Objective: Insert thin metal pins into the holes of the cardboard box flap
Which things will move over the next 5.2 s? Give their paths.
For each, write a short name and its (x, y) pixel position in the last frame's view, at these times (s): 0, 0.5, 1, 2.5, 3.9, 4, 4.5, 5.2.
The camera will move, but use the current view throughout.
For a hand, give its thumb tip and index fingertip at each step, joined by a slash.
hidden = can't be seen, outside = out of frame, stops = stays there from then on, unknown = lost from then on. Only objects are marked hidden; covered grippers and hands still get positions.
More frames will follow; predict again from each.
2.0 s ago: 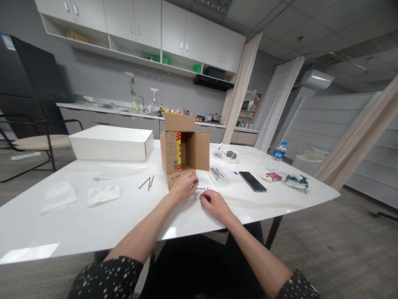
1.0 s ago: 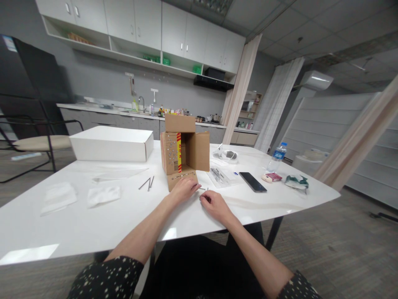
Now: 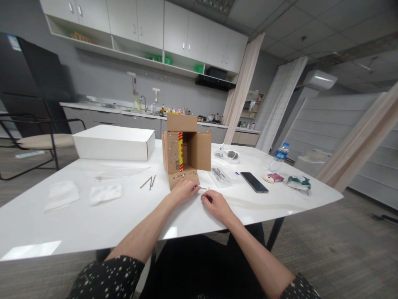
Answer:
left hand: (200, 187)/(197, 191) (200, 187)/(197, 192) (199, 187)/(197, 192) (197, 192)/(198, 194) (196, 185)/(202, 182) (196, 186)/(202, 183) (197, 187)/(201, 187) (196, 186)/(200, 187)

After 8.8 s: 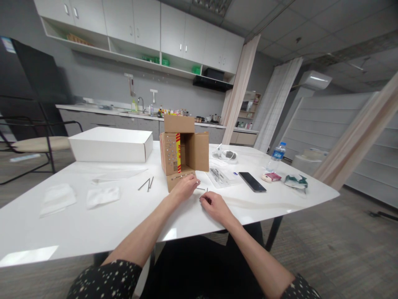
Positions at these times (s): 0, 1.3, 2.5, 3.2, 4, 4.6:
thin metal pin: (198, 184) (198, 183) (196, 177) (194, 173) (190, 173) (189, 173)
left hand: (198, 183)/(199, 186) (198, 185)/(199, 185) (195, 178)/(195, 178) (193, 178)/(192, 179) (190, 174)/(189, 176) (188, 173)/(187, 175)

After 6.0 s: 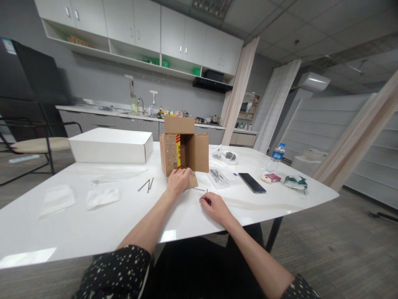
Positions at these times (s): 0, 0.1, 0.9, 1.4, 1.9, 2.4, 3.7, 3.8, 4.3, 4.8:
thin metal pin: hidden hidden (181, 192) (182, 190) (186, 191) (180, 168) (178, 169) (178, 169) (180, 171) (183, 175)
left hand: (189, 173)/(189, 174) (189, 174)/(189, 175) (181, 184)/(179, 185) (179, 192)/(177, 194) (179, 188)/(180, 190) (179, 170)/(181, 170) (176, 170)/(178, 171) (176, 170)/(178, 170) (179, 172)/(181, 173) (180, 175)/(181, 176)

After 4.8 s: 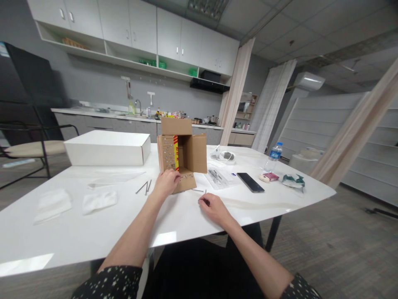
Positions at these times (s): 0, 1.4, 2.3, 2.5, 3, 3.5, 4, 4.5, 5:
thin metal pin: (181, 176) (184, 191) (186, 180) (186, 181) (183, 176) (175, 171) stops
left hand: (178, 177)/(180, 178) (180, 190)/(182, 191) (185, 183)/(186, 183) (185, 184)/(186, 185) (182, 178)/(184, 178) (174, 173)/(175, 173) stops

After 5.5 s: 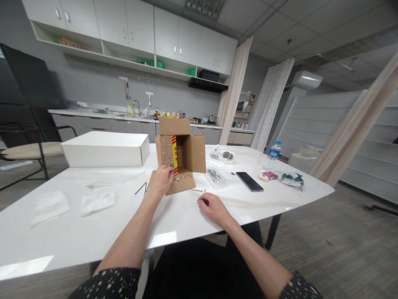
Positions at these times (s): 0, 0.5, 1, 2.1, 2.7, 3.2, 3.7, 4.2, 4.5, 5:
left hand: (172, 172)/(174, 172) (174, 173)/(176, 173) (174, 174)/(176, 174) (194, 193)/(197, 192) (195, 194)/(200, 191) (194, 193)/(196, 194) (189, 191)/(194, 190) (194, 188)/(199, 185) (196, 187)/(198, 189) (196, 187)/(196, 190)

